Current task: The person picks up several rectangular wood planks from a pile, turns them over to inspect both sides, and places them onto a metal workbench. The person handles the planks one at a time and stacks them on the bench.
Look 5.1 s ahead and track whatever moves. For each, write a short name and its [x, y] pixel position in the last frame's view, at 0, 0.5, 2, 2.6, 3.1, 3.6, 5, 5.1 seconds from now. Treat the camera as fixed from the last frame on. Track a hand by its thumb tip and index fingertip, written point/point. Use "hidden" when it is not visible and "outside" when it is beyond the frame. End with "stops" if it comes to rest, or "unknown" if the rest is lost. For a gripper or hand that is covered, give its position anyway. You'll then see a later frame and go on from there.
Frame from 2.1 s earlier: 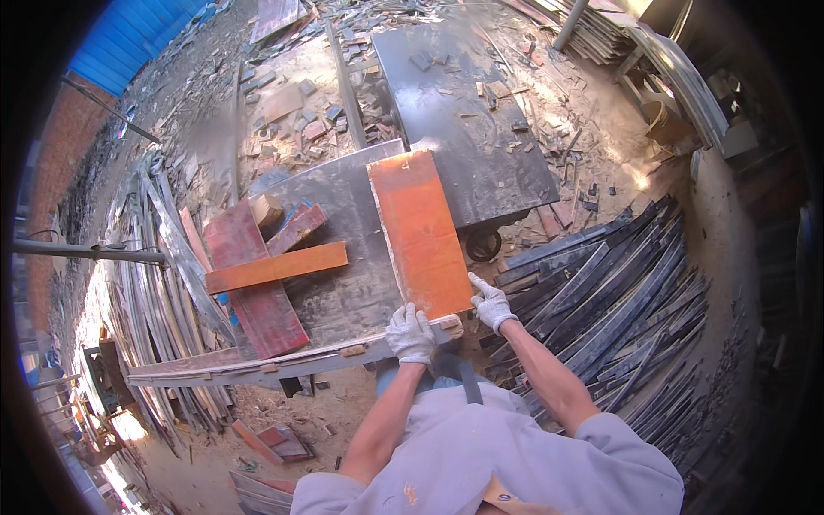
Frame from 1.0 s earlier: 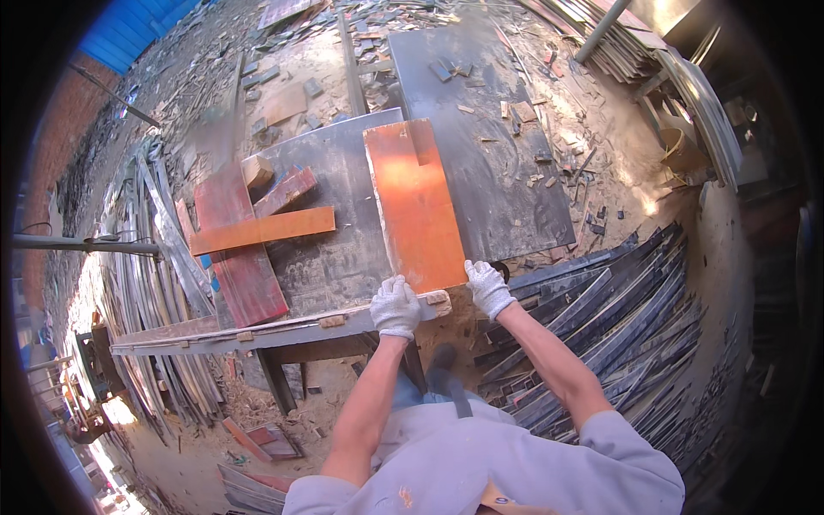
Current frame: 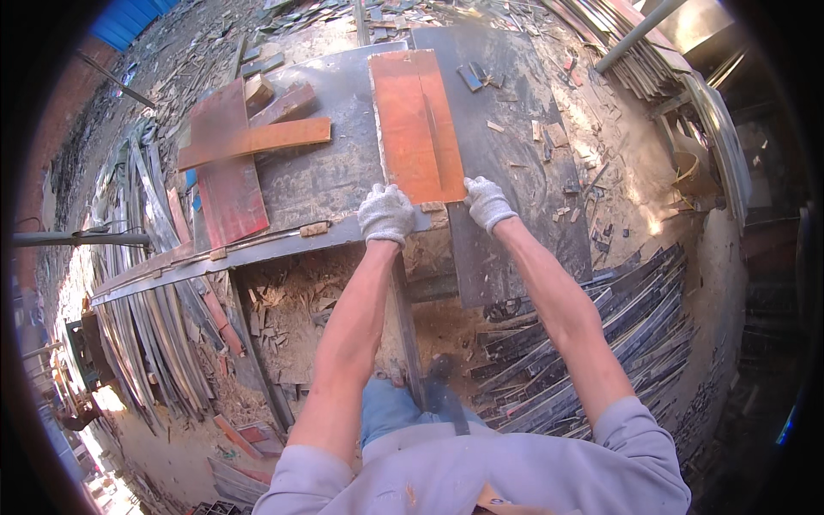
wide orange board: [416, 126] [401, 124] [442, 127] [442, 127] [442, 125] [441, 119] [438, 112] [445, 107]
narrow orange plank: hidden [453, 97] [267, 156] stops
sliding metal saw table: [313, 161] [313, 157] [332, 152] [334, 153] [331, 146] [324, 141] stops
left hand: [398, 191]/[394, 195] [397, 191]/[391, 194] [438, 205]/[432, 198] [437, 209]/[432, 203] [436, 204]/[430, 198] [435, 194]/[430, 193] [443, 199]/[432, 183] [458, 201]/[443, 181]
right hand: [468, 197]/[465, 186] [482, 165]/[504, 141] [484, 209]/[485, 175] [483, 210]/[484, 177] [483, 222]/[483, 188] [482, 211]/[481, 181] [526, 219]/[517, 207] [544, 239]/[537, 219]

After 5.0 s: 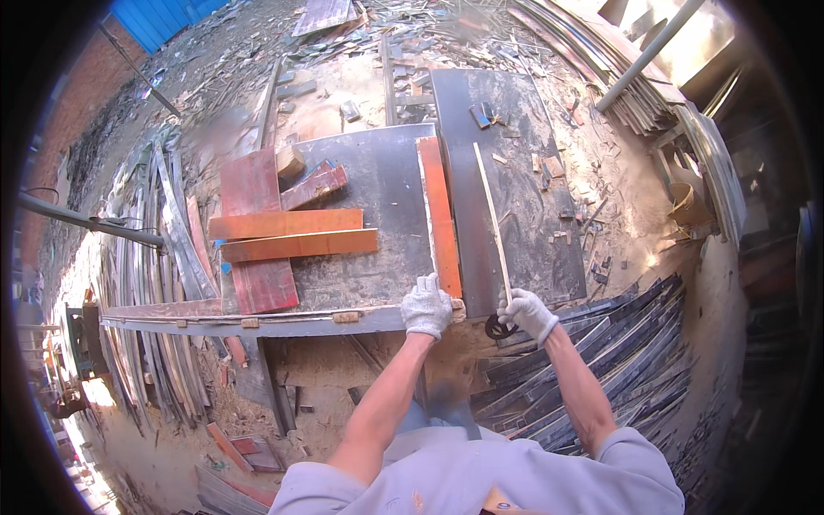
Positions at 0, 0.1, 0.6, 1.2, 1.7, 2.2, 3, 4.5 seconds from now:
wide orange board: [439, 216] [445, 216] [469, 170] [318, 225] [279, 220] hidden hidden hidden
wide red board: [257, 219] [257, 219] [257, 219] [259, 225] [118, 242] [157, 181] [324, 173] [359, 205]
narrow orange plank: [493, 221] [497, 226] [449, 197] [308, 248] [280, 248] [190, 306] stops
sliding metal saw table: [341, 219] [342, 201] [310, 129] [407, 121] stops
left hand: [439, 292]/[432, 277] [450, 299]/[440, 282] [472, 310]/[459, 292] [222, 284]/[222, 286] [97, 298]/[103, 301] [106, 277]/[124, 269] [242, 175]/[262, 158] [295, 221]/[298, 204]
right hand: [502, 310]/[498, 297] [512, 332]/[511, 311] [465, 284]/[515, 249] [392, 275]/[387, 233] [357, 256]/[351, 214] [131, 155]/[200, 99] [315, 172]/[341, 176] [346, 223]/[358, 235]

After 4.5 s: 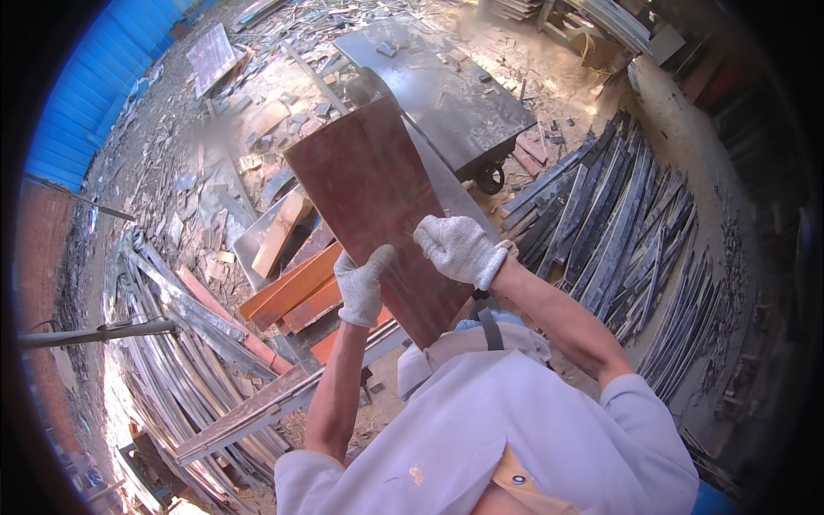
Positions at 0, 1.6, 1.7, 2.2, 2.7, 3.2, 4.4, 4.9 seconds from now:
wide red board: [384, 215] [392, 218] [391, 216] [395, 214] [399, 195] [477, 189] [455, 161] [448, 186]
left hand: [388, 249]/[381, 240] [392, 249]/[388, 240] [393, 249]/[388, 240] [390, 246]/[388, 237] [368, 212]/[374, 211] [428, 186]/[442, 178] [424, 153]/[424, 155] [455, 228]/[424, 222]
right hand: [419, 236]/[425, 237] [417, 231]/[428, 233] [418, 228]/[428, 231] [414, 235]/[426, 236] [441, 188]/[438, 169] [488, 182]/[459, 175] [521, 201]/[512, 175] [501, 214]/[494, 194]

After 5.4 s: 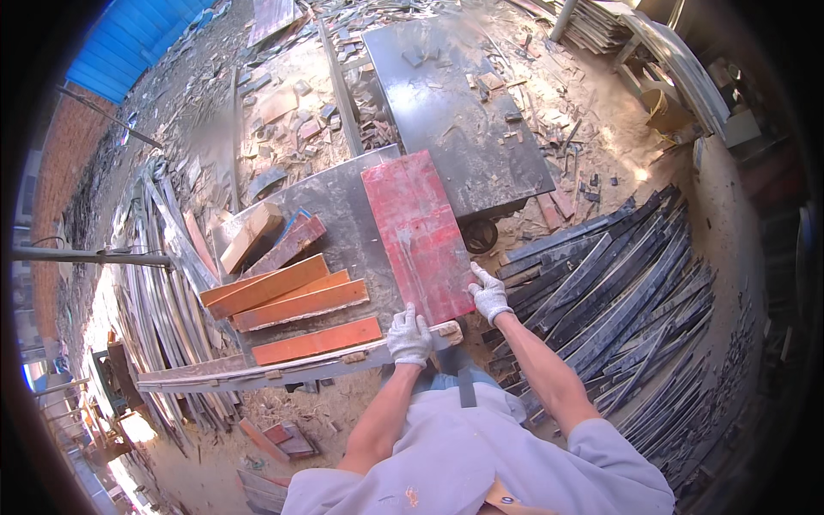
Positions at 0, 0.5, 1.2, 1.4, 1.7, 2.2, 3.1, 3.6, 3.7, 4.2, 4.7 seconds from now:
narrow red plank: hidden hidden hidden hidden hidden hidden [448, 202] [477, 255] [498, 276] [287, 292] [287, 292]
sliding metal saw table: [337, 257] [339, 261] [342, 265] [341, 264] [339, 260] [344, 263] [341, 251] [339, 253] [339, 257] [347, 252] [350, 247]
left hand: [421, 318]/[410, 305] [417, 314]/[409, 299] [417, 302]/[410, 287] [416, 301]/[408, 285] [415, 296]/[408, 283] [425, 304]/[414, 296] [420, 295]/[413, 292] [418, 298]/[411, 293] [420, 299]/[413, 294] [437, 312]/[425, 300] [440, 317]/[430, 305]
right hand: [471, 286]/[472, 262] [470, 279]/[471, 255] [478, 285]/[476, 269] [477, 282]/[475, 268] [476, 278]/[474, 263] [477, 281]/[474, 266] [469, 272]/[477, 253] [504, 313]/[502, 315] [520, 335]/[522, 337] [462, 262]/[476, 243] [472, 299]/[474, 264]

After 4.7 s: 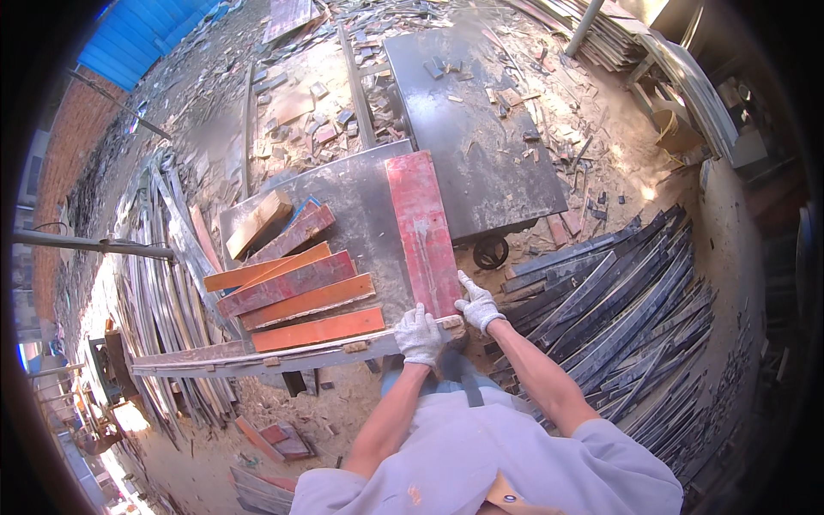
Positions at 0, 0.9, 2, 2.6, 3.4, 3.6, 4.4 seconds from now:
wide red board: [424, 234] [438, 228] [431, 229] [423, 234] [436, 235] [461, 266] [305, 328]
narrow orange plank: [318, 330] [318, 330] [318, 330] [318, 330] [318, 330] [318, 330] [350, 366]
narrow red plank: hidden hidden hidden [437, 224] [492, 222] [477, 248] [322, 344]
sliding metal saw table: [350, 248] [356, 246] [345, 239] [339, 229] [352, 246] [362, 260] [353, 273]
left hand: [430, 316]/[421, 305] [444, 314]/[440, 306] [433, 299]/[429, 296] [426, 295]/[422, 295] [451, 316]/[439, 301] [471, 340]/[458, 319] [302, 365]/[321, 371]
right hand: [459, 301]/[461, 269] [475, 294]/[477, 264] [470, 287]/[466, 275] [460, 279]/[457, 266] [513, 302]/[516, 290] [512, 346]/[521, 321] [401, 340]/[383, 299]

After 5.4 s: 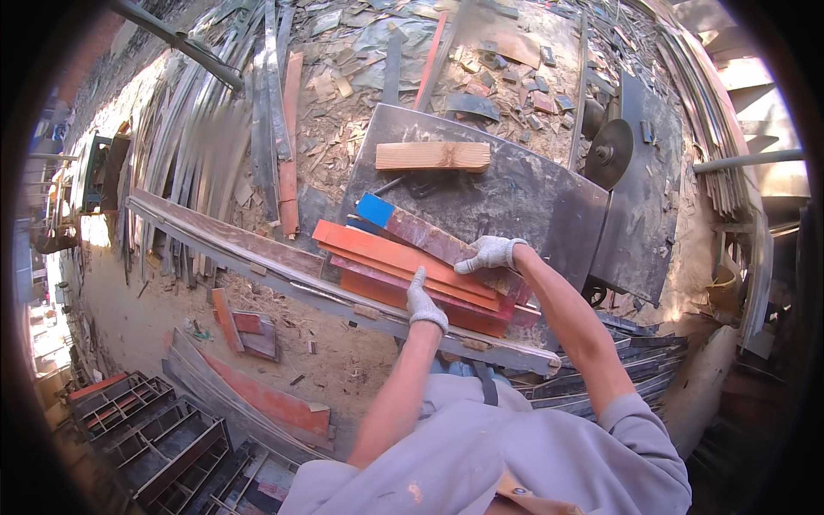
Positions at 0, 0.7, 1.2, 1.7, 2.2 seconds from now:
bundle of orange and red planks: [418, 264] [432, 270] [452, 259] [461, 253] [506, 229]
left hand: [421, 265]/[420, 278] [376, 251]/[341, 267] [461, 283]/[459, 285] [437, 295]/[456, 276] [474, 294]/[486, 274]
right hand: [457, 274]/[472, 264] [479, 294]/[476, 267] [494, 291]/[482, 264] [495, 336]/[494, 269] [506, 311]/[535, 239]

